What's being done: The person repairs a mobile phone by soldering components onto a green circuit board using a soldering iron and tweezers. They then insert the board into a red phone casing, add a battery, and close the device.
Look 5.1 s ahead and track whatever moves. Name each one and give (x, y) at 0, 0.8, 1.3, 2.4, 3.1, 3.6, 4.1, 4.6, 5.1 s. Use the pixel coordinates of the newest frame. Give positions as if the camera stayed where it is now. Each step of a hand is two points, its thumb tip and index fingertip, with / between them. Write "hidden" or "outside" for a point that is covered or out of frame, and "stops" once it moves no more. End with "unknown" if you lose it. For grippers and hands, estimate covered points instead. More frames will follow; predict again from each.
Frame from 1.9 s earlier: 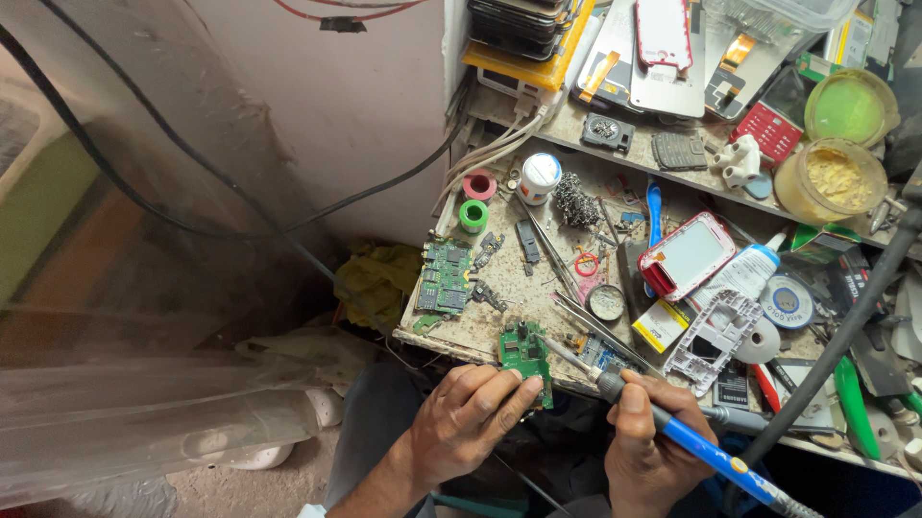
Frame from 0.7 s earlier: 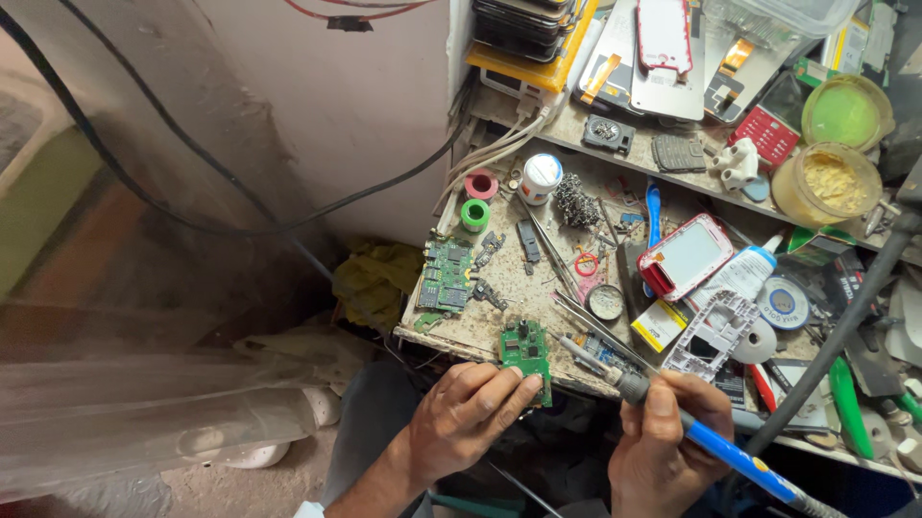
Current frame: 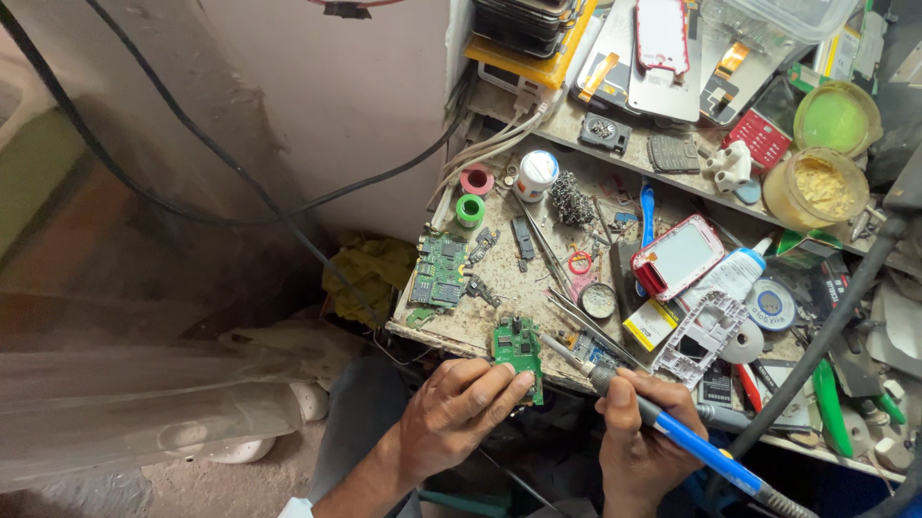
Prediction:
right hand: (621, 381)/(630, 381) (620, 379)/(629, 379) (635, 369)/(631, 379) stops

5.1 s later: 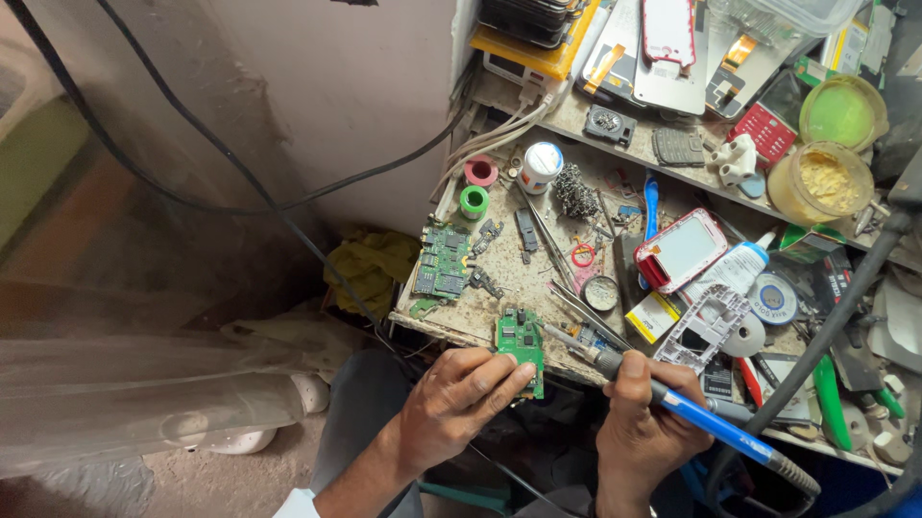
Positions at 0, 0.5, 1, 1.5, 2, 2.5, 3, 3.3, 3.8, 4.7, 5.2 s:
blue soldering iron: (673, 400) (679, 403) (674, 402) (675, 404) (673, 403) (674, 404) (673, 400) (671, 398) (672, 397) (678, 402) (688, 412)
right hand: (637, 355)/(633, 370) (646, 360)/(639, 376) (640, 357)/(634, 373) (641, 358)/(635, 372) (636, 357)/(631, 371) (638, 358)/(634, 372) (636, 355)/(631, 371) (634, 352)/(629, 371) (636, 352)/(632, 371) (642, 356)/(636, 374) (652, 369)/(651, 371)

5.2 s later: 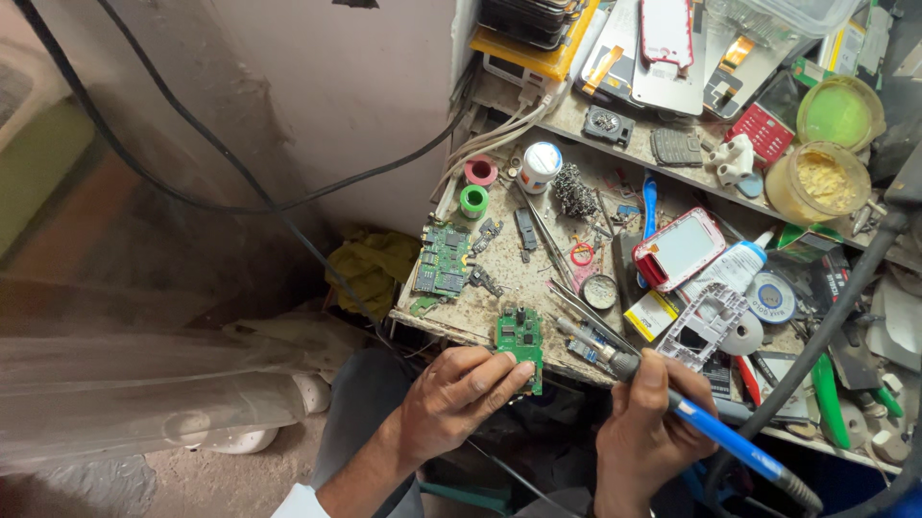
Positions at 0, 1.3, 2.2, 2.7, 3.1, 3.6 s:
blue soldering iron: (687, 410) (592, 381) (598, 365) (611, 370) (612, 371) (460, 403)
left hand: (505, 384)/(533, 365) (497, 387)/(531, 364) (500, 389)/(530, 365) (502, 386)/(532, 355) (490, 390)/(525, 357) outside
right hand: (651, 367)/(650, 370) (563, 353)/(568, 331) (565, 338)/(592, 315) (584, 342)/(605, 327) (584, 343)/(605, 331) (469, 394)/(476, 345)

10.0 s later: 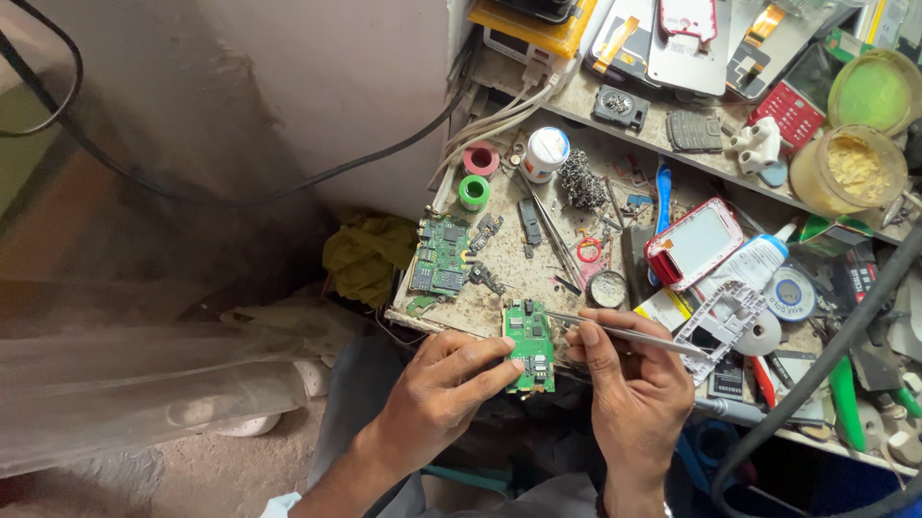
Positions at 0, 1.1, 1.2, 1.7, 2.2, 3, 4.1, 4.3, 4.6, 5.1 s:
green circuit board: (529, 345) (529, 345) (529, 345) (528, 342) (528, 342) (528, 342) (526, 342) (529, 366) (586, 433) (730, 502)
metal tweezers: (630, 334) (628, 336) (628, 336) (643, 328) (635, 327) (636, 325) (573, 277) (580, 316) stops
left hand: (492, 387)/(516, 365) (495, 383)/(516, 366) (494, 384)/(516, 367) (494, 350)/(507, 320) (544, 278)/(547, 287) (546, 275)/(545, 277) (500, 391)/(523, 364) (507, 405)/(521, 391) (545, 459)/(555, 453) outside/(722, 499)
right hand: (589, 330)/(598, 310) (585, 331)/(594, 310) (589, 329)/(597, 309) (611, 324)/(626, 305) (612, 328)/(628, 309) (609, 327)/(630, 308) (566, 299)/(590, 301) (593, 329)/(611, 314) (580, 421)/(638, 404) (682, 495)/(776, 510)

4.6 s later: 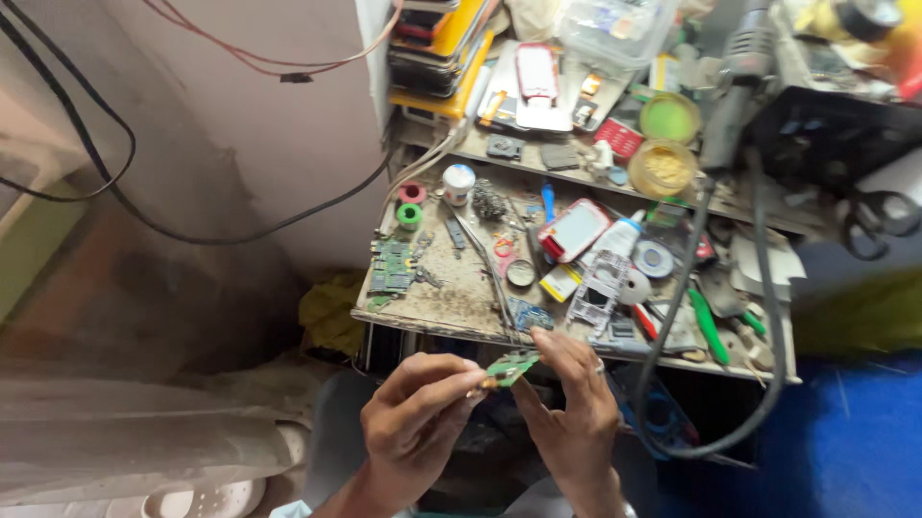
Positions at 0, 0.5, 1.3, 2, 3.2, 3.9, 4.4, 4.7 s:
green circuit board: (510, 368) (629, 406) (715, 455) (639, 467) outside outside outside outside
red phone casing: (575, 230) (575, 230) (565, 225) (472, 443) outside outside outside outside
left hand: (480, 389)/(479, 371) (610, 419)/(610, 392) (557, 254)/(532, 197) (429, 469)/(413, 360) outside/(449, 502) outside/(449, 501) outside/(444, 494) outside/(442, 493)
right hand: (512, 372)/(541, 337) (605, 422)/(662, 405) (732, 511)/(688, 449) (672, 505)/(619, 481) outside outside outside outside

